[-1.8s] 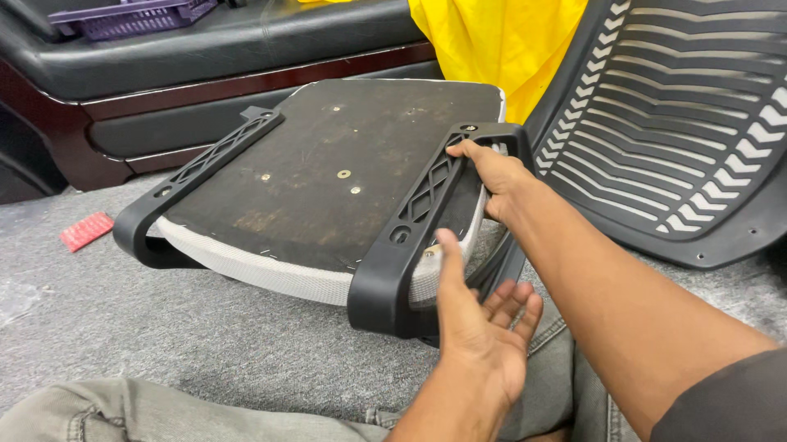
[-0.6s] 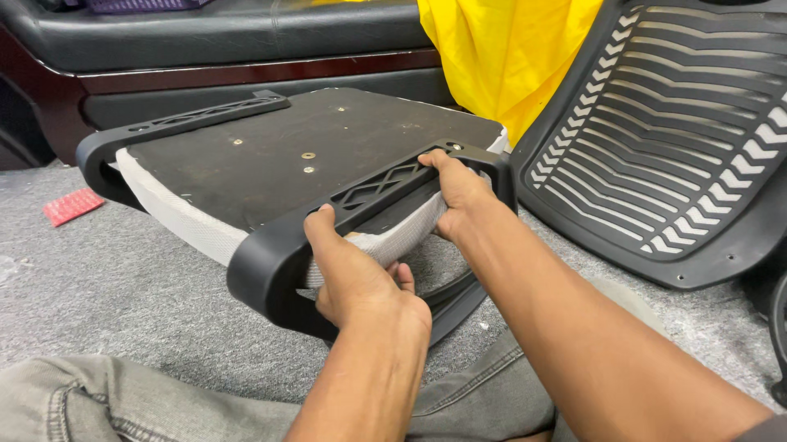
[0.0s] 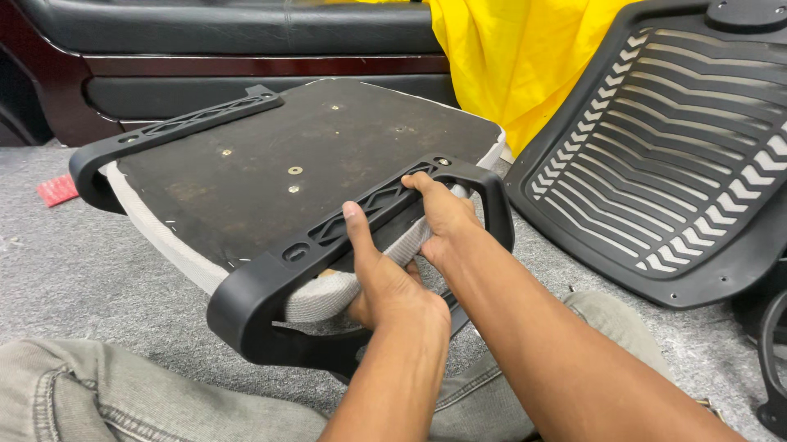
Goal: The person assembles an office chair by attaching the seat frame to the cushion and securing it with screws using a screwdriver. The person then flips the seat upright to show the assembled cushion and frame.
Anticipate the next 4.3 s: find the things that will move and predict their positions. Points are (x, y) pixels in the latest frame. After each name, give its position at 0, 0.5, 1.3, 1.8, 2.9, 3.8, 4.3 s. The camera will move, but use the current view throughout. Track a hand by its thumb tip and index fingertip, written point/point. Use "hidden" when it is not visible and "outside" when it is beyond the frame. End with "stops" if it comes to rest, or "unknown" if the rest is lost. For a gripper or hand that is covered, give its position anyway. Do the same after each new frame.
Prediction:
gray seat cushion with black underside: (301, 182) (275, 163) (249, 163) (249, 157) (235, 165) (229, 169) (229, 167)
black plastic loop armrest: (365, 211) (311, 191) (286, 198) (290, 192) (274, 197) (262, 210) (262, 206)
small metal screw: (443, 161) (412, 158) (384, 164) hidden hidden (367, 173) (361, 171)
left hand: (349, 208)/(368, 252) (292, 189)/(308, 210) (257, 201)/(267, 231) (270, 184)/(278, 213) (323, 209)/(295, 217) (288, 196)/(278, 219) (313, 206)/(285, 214)
right hand: (405, 180)/(404, 185) (361, 168)/(370, 175) (395, 202)/(392, 155) (404, 205)/(393, 166) (388, 193)/(382, 158) (375, 171)/(368, 167) (381, 209)/(366, 166)

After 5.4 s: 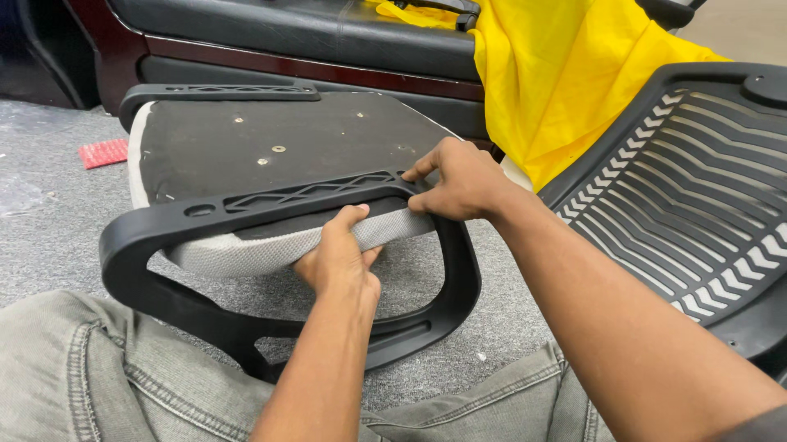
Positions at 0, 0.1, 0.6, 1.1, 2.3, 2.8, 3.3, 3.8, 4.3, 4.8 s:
left hand: (364, 209)/(325, 210) (362, 216)/(325, 216) (364, 210)/(338, 214) (347, 192)/(329, 208) (361, 221)/(342, 224) (364, 219)/(341, 220) (358, 220)/(337, 223) (360, 212)/(338, 218) (341, 189)/(337, 213) (353, 194)/(338, 216)
right hand: (418, 211)/(410, 178) (415, 215)/(409, 183) (421, 223)/(409, 187) (417, 232)/(411, 186) (414, 221)/(415, 190) (414, 217)/(413, 186) (413, 227)/(414, 199) (397, 209)/(412, 190) (400, 217)/(413, 192) (413, 185)/(417, 179)

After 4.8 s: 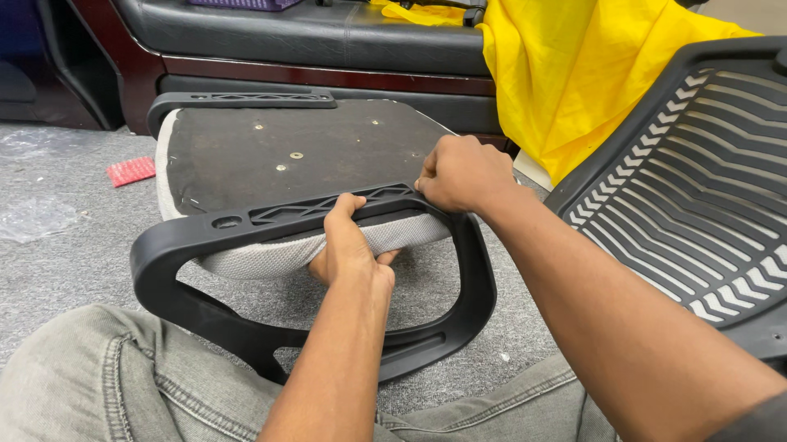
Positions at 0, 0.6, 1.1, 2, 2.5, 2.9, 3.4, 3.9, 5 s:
black plastic loop armrest: (328, 206) (326, 207) (327, 208) (327, 210) (321, 213) (318, 215) (308, 222) (314, 220) (315, 219)
left hand: (363, 200)/(350, 222) (354, 191)/(342, 213) (358, 199)/(349, 217) (359, 197)/(353, 212) (357, 201)/(345, 219) (354, 201)/(344, 223) (346, 207)/(337, 228) (351, 205)/(341, 230) (352, 205)/(343, 234)
right hand: (423, 188)/(427, 182) (419, 186)/(433, 181) (424, 187)/(430, 189) (447, 189)/(454, 192) (496, 210)/(501, 212) (543, 231)/(544, 233) (588, 260)/(592, 262) (640, 312)/(629, 312) (655, 365)/(661, 362)

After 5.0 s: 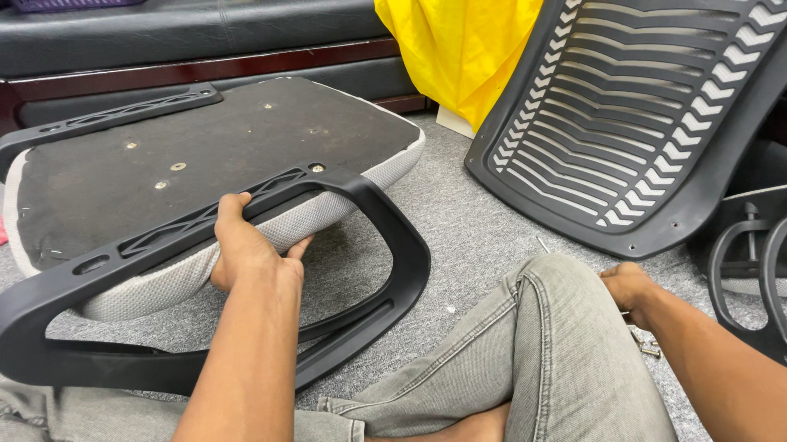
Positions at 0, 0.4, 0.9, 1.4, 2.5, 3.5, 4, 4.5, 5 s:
gray seat cushion with black underside: (202, 177) (200, 172) (204, 173) (208, 171) (211, 179) (215, 183) stops
black plastic loop armrest: (211, 219) (218, 213) (227, 213) (240, 208) (245, 215) (250, 212) (248, 217) (246, 215) (253, 215)
small metal screw: (317, 168) (322, 166) (327, 167) (338, 163) (339, 175) stops
black-handled screwdriver: (545, 247) (557, 234) (507, 167) (453, 127) (387, 82) (366, 69) (369, 65) (363, 74) (343, 67)
left hand: (247, 196)/(252, 228) (251, 193)/(256, 221) (259, 192)/(258, 230) (271, 189)/(272, 230) (276, 200)/(286, 219) (276, 198)/(288, 223) (275, 201)/(290, 226) (274, 198)/(283, 221) (274, 202)/(270, 232)
right hand: (582, 288)/(588, 284) (566, 236)/(565, 239) (525, 173)/(521, 162) (478, 129)/(487, 105) (387, 77)/(407, 16) (369, 65)/(379, 27) (364, 42)/(379, 25) (361, 47)/(373, 23) (325, 44)/(345, 12)

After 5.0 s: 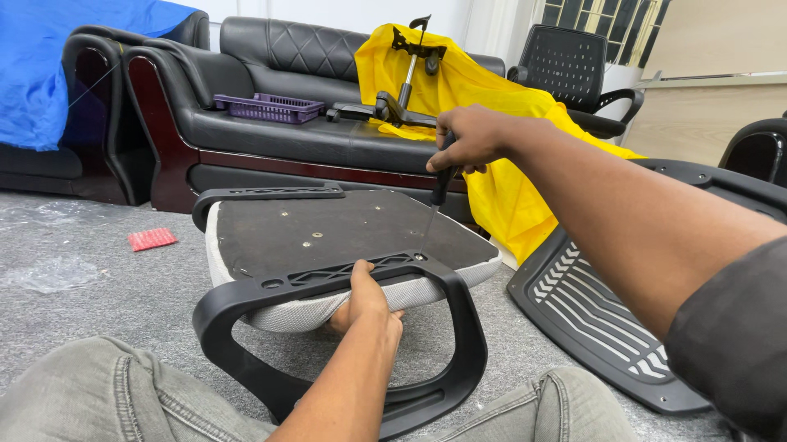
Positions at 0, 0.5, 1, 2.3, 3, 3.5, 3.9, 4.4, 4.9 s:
left hand: (370, 265)/(354, 288) (372, 262)/(370, 284) stops
right hand: (435, 169)/(450, 151) (423, 153)/(436, 133) (427, 156)/(443, 117) (435, 154)/(448, 122) (424, 148)/(443, 120) (426, 155)/(447, 123) (424, 152)/(436, 126) (424, 153)/(437, 123) (435, 148)/(440, 124)

